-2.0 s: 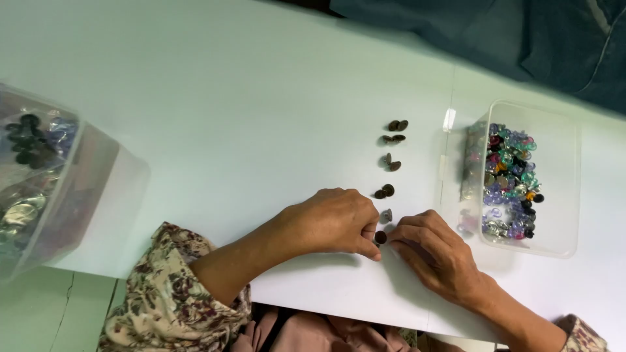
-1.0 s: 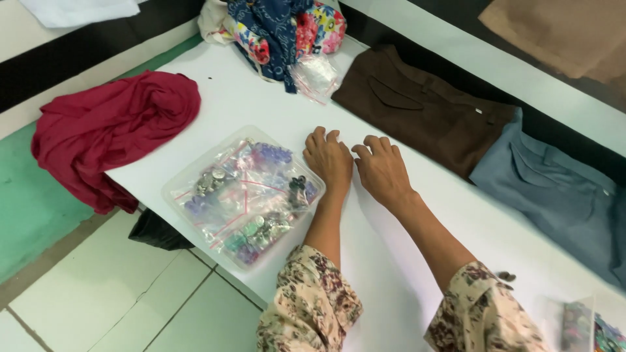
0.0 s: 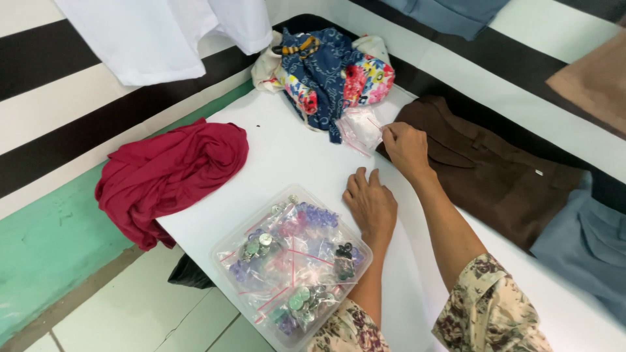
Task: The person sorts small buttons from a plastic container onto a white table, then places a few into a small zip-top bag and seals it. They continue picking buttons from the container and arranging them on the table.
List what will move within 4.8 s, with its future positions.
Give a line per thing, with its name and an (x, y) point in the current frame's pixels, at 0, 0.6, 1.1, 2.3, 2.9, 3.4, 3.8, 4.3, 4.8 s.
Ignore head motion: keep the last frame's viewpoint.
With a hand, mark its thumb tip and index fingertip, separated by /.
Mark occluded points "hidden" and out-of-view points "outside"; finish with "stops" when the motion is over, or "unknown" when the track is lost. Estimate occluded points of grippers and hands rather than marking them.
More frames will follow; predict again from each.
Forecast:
small clear zip-top bag with red seal: (368, 130) (495, 288) outside outside outside outside outside outside outside
left hand: (380, 190)/(376, 173) (436, 214)/(430, 204) outside outside outside outside outside outside outside
right hand: (386, 130)/(383, 131) (527, 295)/(519, 287) outside outside outside outside outside outside outside

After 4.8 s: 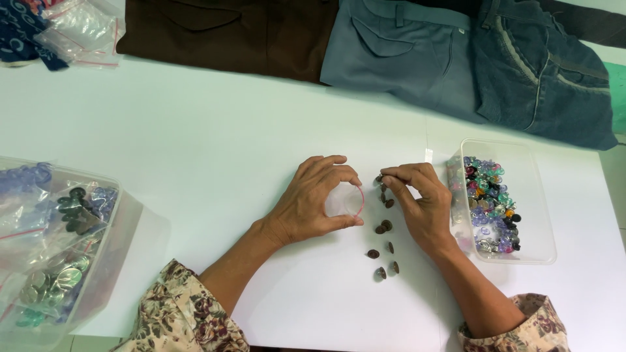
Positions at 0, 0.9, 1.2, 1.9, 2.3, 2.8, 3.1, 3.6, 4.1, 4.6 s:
pair of dark brown buttons: (379, 179) (330, 203) hidden hidden hidden hidden hidden hidden hidden hidden
pair of dark brown buttons: (383, 187) (383, 187) (383, 187) (374, 182) (373, 185) (371, 196) (351, 206) (325, 200) stops
right hand: (388, 177)/(384, 171) (381, 192)/(374, 183) (391, 176)/(390, 165) (375, 185)/(375, 176) (373, 186)/(373, 179) (372, 194)/(371, 183) (365, 202)/(362, 189) (381, 201)/(381, 185) (383, 206)/(380, 195) (381, 203)/(379, 194)

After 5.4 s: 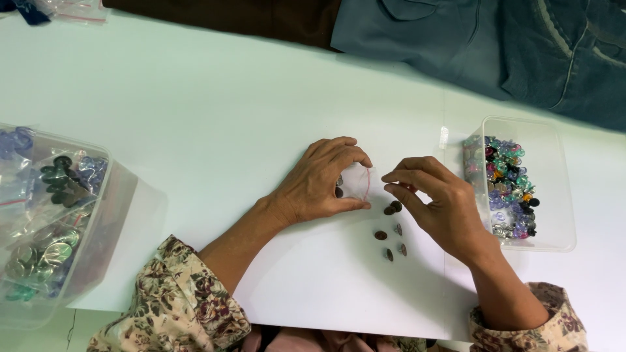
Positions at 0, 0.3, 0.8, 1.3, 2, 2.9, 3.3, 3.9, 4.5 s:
pair of dark brown buttons: (392, 207) (392, 208) (393, 205) (389, 192) (343, 185) hidden hidden hidden hidden
pair of dark brown buttons: (389, 233) (389, 233) (389, 233) (389, 233) (389, 233) (381, 228) (386, 207) hidden hidden
left hand: (369, 207)/(366, 165) (369, 207)/(365, 165) (369, 208)/(366, 165) (370, 209)/(367, 167) (366, 212)/(367, 169) (369, 212)/(366, 168) (372, 216)/(368, 173) stops
right hand: (391, 187)/(388, 179) (394, 218)/(388, 204) (391, 215)/(386, 209) (387, 199)/(384, 187) (387, 235)/(386, 216) (380, 238)/(377, 233) (386, 215)/(382, 205) (391, 255)/(384, 233) (394, 256)/(392, 251)

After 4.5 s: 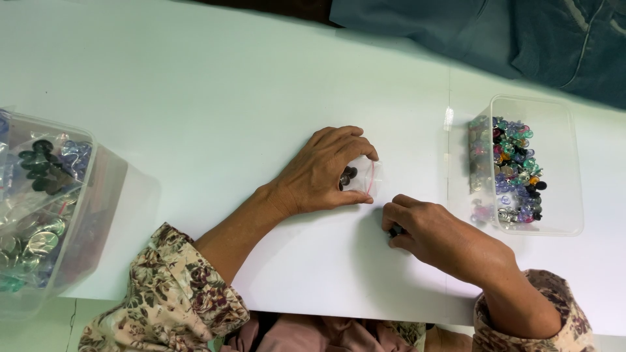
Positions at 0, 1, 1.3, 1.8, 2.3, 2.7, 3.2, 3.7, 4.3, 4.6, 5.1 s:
small clear zip-top bag with red seal: (361, 176) (362, 175) (399, 169) (401, 158) (379, 172) (386, 149) (388, 146) (390, 151) (394, 137) (390, 142) (396, 146)
pair of dark brown buttons: (394, 232) (359, 171) hidden hidden hidden hidden hidden hidden hidden hidden hidden
left hand: (368, 203)/(372, 162) (370, 202)/(378, 160) (383, 185)/(390, 140) (380, 169)/(382, 136) (376, 194)/(380, 165) (370, 176)/(374, 135) (382, 166)/(377, 160) (379, 160)/(372, 164) (378, 162)/(370, 156) stops
right hand: (396, 242)/(394, 237) (387, 191)/(375, 177) (404, 176)/(413, 165) (409, 158)/(416, 156) (397, 174)/(398, 167) (382, 168)/(383, 151) (385, 167)/(387, 167) (393, 162)/(392, 160) (394, 158)/(387, 157) (394, 160)/(386, 161) (397, 164)/(396, 160)

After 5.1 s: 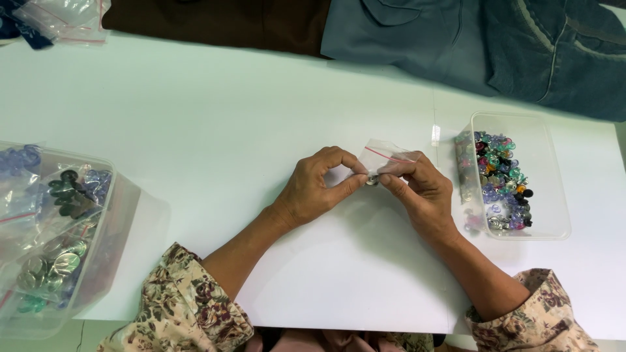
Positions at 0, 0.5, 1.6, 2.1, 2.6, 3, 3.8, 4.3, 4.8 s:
small clear zip-top bag with red seal: (380, 161) (381, 167) (374, 180) (369, 172) (369, 179) (362, 184) (363, 183) (363, 165) (364, 164)
left hand: (363, 179)/(359, 175) (360, 178)/(356, 172) (366, 182)/(365, 169) (362, 184)/(354, 174) (371, 184)/(366, 170) (373, 186)/(366, 183) (377, 195)/(368, 165) (357, 186)/(346, 176) (346, 196)/(342, 190)
right hand: (384, 177)/(382, 174) (377, 178)/(377, 172) (373, 182)/(371, 176) (370, 180)/(371, 179) (377, 187)/(376, 169) (384, 184)/(380, 178) (363, 189)/(362, 175) (371, 176)/(368, 175) (365, 186)/(362, 184)

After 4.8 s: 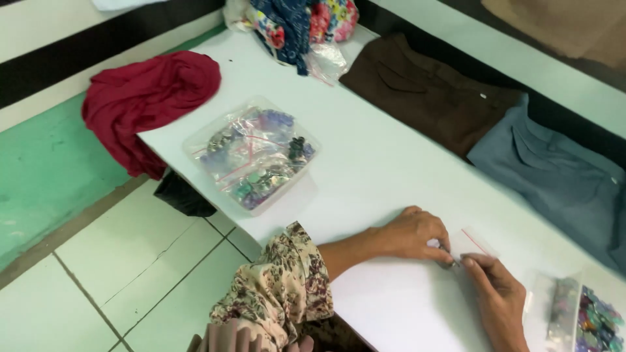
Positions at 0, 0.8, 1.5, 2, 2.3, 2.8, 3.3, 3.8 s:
small clear zip-top bag with red seal: (468, 250) (353, 159) (312, 145) (310, 136) stops
small clear zip-top bag with red seal: hidden hidden hidden hidden hidden hidden (334, 56) (324, 72)
clear plastic tub of bagged buttons: (252, 156) (260, 159) (290, 157) (284, 152) stops
left hand: (450, 261)/(444, 257) (186, 150)/(187, 139) (238, 146)/(231, 134) (230, 179)/(220, 157) (414, 253)/(426, 244) (381, 117)/(373, 101) (337, 68)/(328, 53) (333, 91)/(329, 82)
right hand: (469, 264)/(464, 262) (358, 170)/(352, 164) (294, 165)/(297, 150) (370, 205)/(373, 185) (420, 254)/(421, 238) (407, 202)/(407, 193) (389, 149)/(389, 142) (393, 146)/(392, 145)

